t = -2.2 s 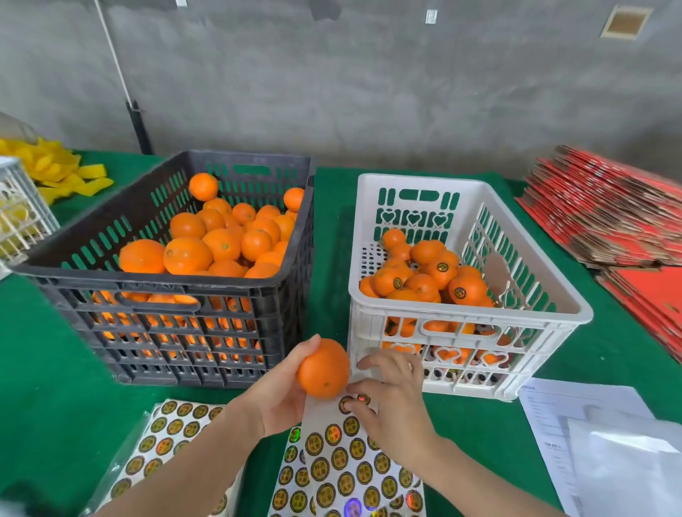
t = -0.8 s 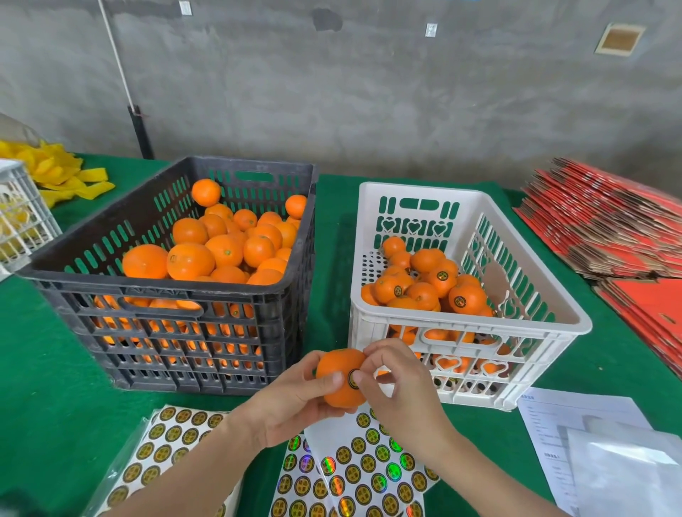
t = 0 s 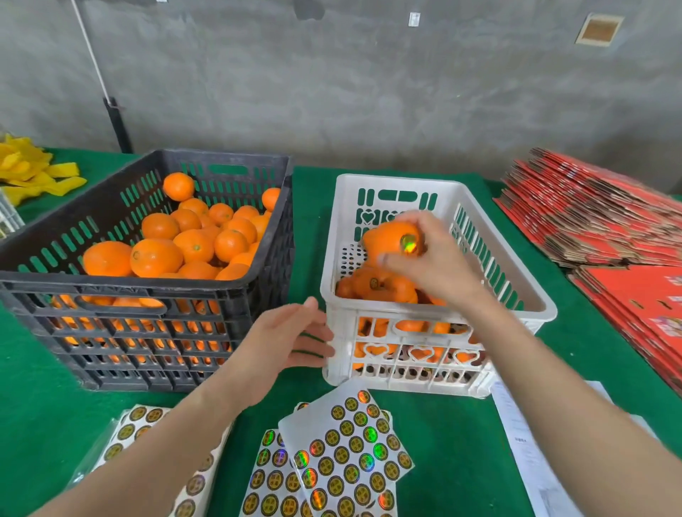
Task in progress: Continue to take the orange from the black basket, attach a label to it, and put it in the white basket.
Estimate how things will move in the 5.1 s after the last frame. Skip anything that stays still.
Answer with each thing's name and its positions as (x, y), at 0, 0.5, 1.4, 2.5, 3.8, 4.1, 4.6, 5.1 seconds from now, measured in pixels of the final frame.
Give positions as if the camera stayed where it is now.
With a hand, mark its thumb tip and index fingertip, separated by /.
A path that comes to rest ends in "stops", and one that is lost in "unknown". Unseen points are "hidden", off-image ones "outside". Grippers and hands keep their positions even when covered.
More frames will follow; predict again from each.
orange: (391, 243) (425, 268) hidden hidden hidden hidden hidden hidden
orange: hidden hidden hidden hidden (333, 261) (346, 286) (377, 266) (366, 281)
partly used sticker sheet: (345, 450) (346, 453) (315, 474) (302, 457) stops
round holographic sticker: hidden hidden hidden (282, 240) (350, 267) (364, 295) hidden hidden
left hand: (318, 298)/(329, 320) (320, 396)/(319, 382) (325, 394)/(322, 394) (237, 273)/(228, 277) (353, 297)/(341, 241) (363, 324)/(348, 264) (285, 326)/(306, 312) (312, 390)/(320, 380)
right hand: (374, 259)/(386, 221) (409, 283)/(409, 270) (324, 398)/(319, 397) (289, 254)/(279, 241) (342, 259)/(353, 251) (341, 294)/(348, 248) (366, 269)/(371, 253) (376, 251)/(370, 237)

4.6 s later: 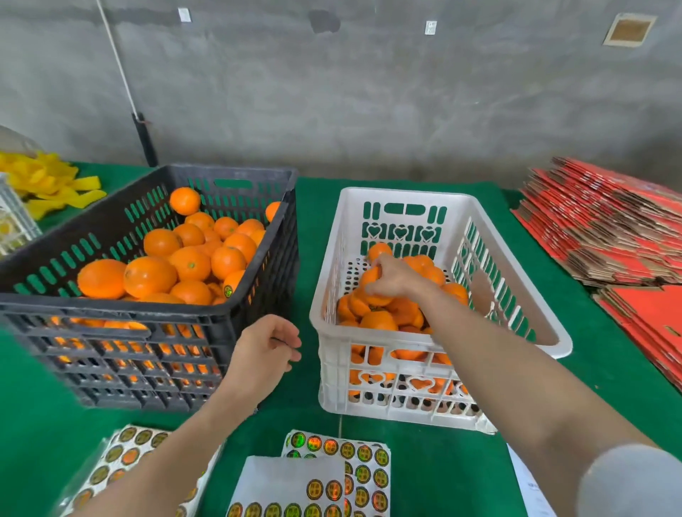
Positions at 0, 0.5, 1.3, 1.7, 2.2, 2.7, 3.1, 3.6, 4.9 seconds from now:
orange: (377, 286) (368, 301) stops
partly used sticker sheet: (288, 498) (288, 498) outside outside (291, 484) (300, 495) (306, 499) (298, 452) (298, 452)
round holographic sticker: hidden hidden hidden hidden hidden hidden hidden (252, 311) (253, 272)
left hand: (273, 352)/(295, 338) (304, 419)/(313, 406) (323, 459)/(324, 436) (323, 443)/(322, 438) (322, 415)/(319, 421) (331, 423)/(328, 433) (336, 425)/(336, 435) (252, 336)/(261, 339) (231, 271)/(268, 247)
right hand: (366, 289)/(371, 272) (375, 271)/(370, 256) (341, 430)/(331, 421) (336, 441)/(326, 416) (320, 435)/(320, 426) (320, 440)/(323, 430) (330, 444)/(335, 460) (267, 317)/(252, 308) (256, 268)/(253, 273)

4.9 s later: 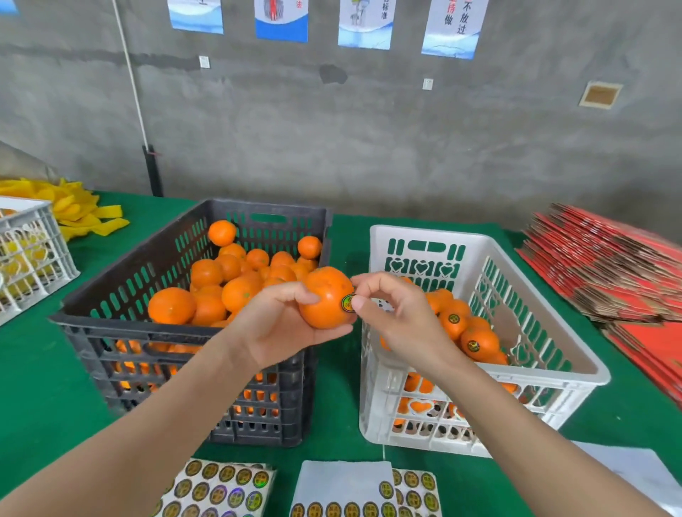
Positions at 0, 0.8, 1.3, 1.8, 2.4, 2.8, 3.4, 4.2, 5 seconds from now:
orange: (326, 297) (465, 334) (477, 294) (479, 304) (482, 315) (483, 322) stops
orange: hidden hidden hidden hidden (267, 251) (336, 267) (330, 276) (332, 288) (325, 279)
round holographic sticker: (348, 303) (457, 341) hidden hidden hidden hidden hidden hidden hidden
left hand: (328, 301)/(348, 281) (445, 337)/(466, 326) (281, 284)/(291, 286) (311, 306)/(313, 308) (271, 251)/(276, 246) (338, 254)/(335, 266) (305, 270)/(314, 278) (299, 294)/(309, 291) (291, 287)/(301, 287)
right hand: (348, 299)/(352, 304) (424, 351)/(424, 296) (466, 311)/(473, 282) (473, 313)/(470, 311) (434, 261)/(430, 245) (313, 292)/(321, 231) (302, 290)/(323, 243) (298, 301)/(333, 260) (298, 304)/(321, 249)

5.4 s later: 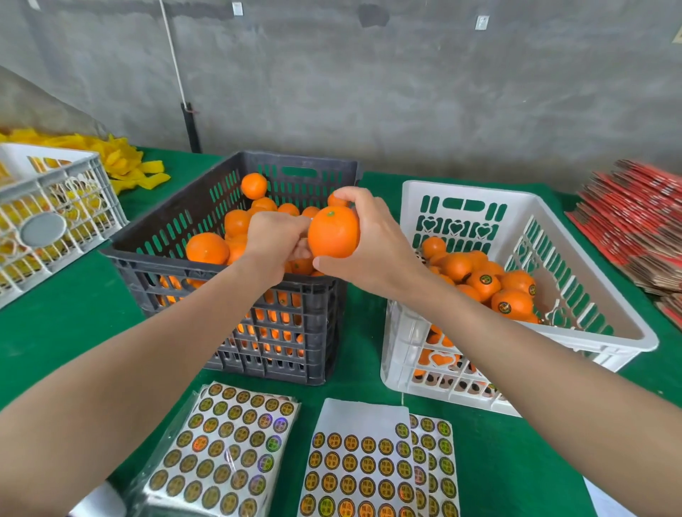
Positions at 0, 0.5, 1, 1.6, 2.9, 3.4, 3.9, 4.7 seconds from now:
orange: (334, 233) (345, 229) (350, 231) (349, 232) (360, 342) (362, 387) (370, 382) (375, 342)
left hand: (310, 233)/(300, 234) (292, 246)/(298, 242) (289, 242)/(317, 242) (294, 240)/(307, 246) (339, 292)/(383, 329) (374, 353)/(380, 367) (383, 351)/(386, 356) (375, 320)/(384, 331)
right hand: (311, 260)/(332, 194) (316, 253)/(344, 198) (323, 254)/(351, 203) (323, 256)/(348, 206) (339, 375)/(346, 304) (380, 370)/(366, 366) (389, 355)/(391, 357) (422, 338)/(417, 347)

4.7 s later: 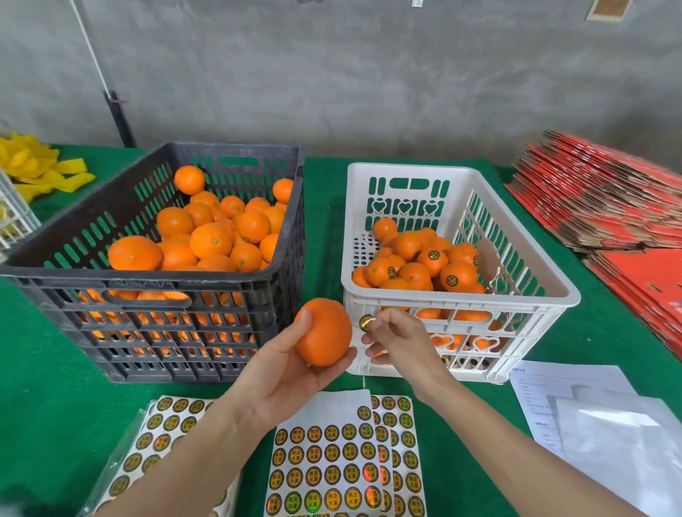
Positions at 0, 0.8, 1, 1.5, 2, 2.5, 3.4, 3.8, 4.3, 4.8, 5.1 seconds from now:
orange: (323, 333) (332, 335) (329, 333) (333, 330) (329, 324) (352, 298) (365, 248) (365, 250) stops
orange: hidden hidden hidden hidden hidden hidden hidden hidden (314, 291) (350, 381) (340, 387)
round holographic sticker: (367, 322) (355, 329) (353, 328) (357, 330) (349, 335) (358, 296) (365, 242) hidden hidden hidden hidden
left hand: (318, 310)/(333, 320) (334, 337)/(344, 325) (340, 348)/(336, 318) (348, 353)/(331, 306) (337, 339)/(329, 295) (368, 294)/(365, 289) (239, 249)/(237, 238) (240, 278)/(231, 259) (340, 317)/(323, 265) (369, 382)/(349, 388) (353, 381)/(354, 397)
right hand: (372, 322)/(367, 332) (349, 338)/(350, 343) (343, 335)/(349, 344) (349, 335)/(352, 344) (337, 334)/(367, 291) (335, 309)/(347, 251) (361, 262)/(363, 231) (343, 213)/(340, 208) (360, 397)/(368, 399) (363, 382)/(362, 372) (366, 394)/(360, 392)

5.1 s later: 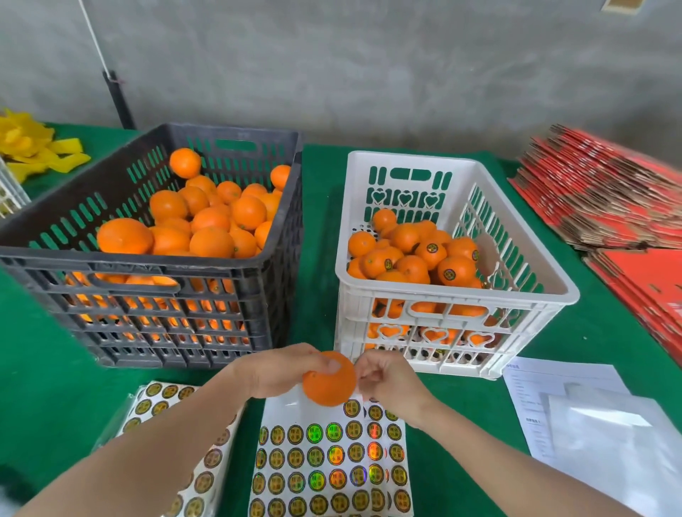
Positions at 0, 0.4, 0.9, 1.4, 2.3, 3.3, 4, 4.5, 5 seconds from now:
orange: (329, 378) (325, 368) (327, 376) (334, 343) (361, 242) hidden (356, 226) stops
orange: hidden hidden hidden hidden hidden (216, 247) (307, 306) (317, 353) (310, 336)
partly used sticker sheet: (311, 450) (301, 451) (305, 448) (305, 431) (305, 431) (305, 431) (313, 426) (332, 421) (304, 412)
round holographic sticker: hidden hidden hidden (351, 352) (371, 238) hidden hidden hidden hidden
left hand: (342, 373)/(343, 389) (338, 358)/(349, 360) (352, 380)/(343, 369) (336, 324)/(345, 312) (347, 215)/(363, 227) (227, 264)/(223, 228) (334, 341)/(312, 289) (327, 354)/(335, 358) (317, 333)/(331, 323)
right hand: (357, 385)/(350, 384) (344, 394)/(342, 388) (364, 382)/(362, 383) (352, 345)/(349, 351) (339, 265)/(355, 200) (339, 172)/(338, 159) (325, 378)/(317, 353) (347, 383)/(337, 370) (348, 370)/(340, 366)

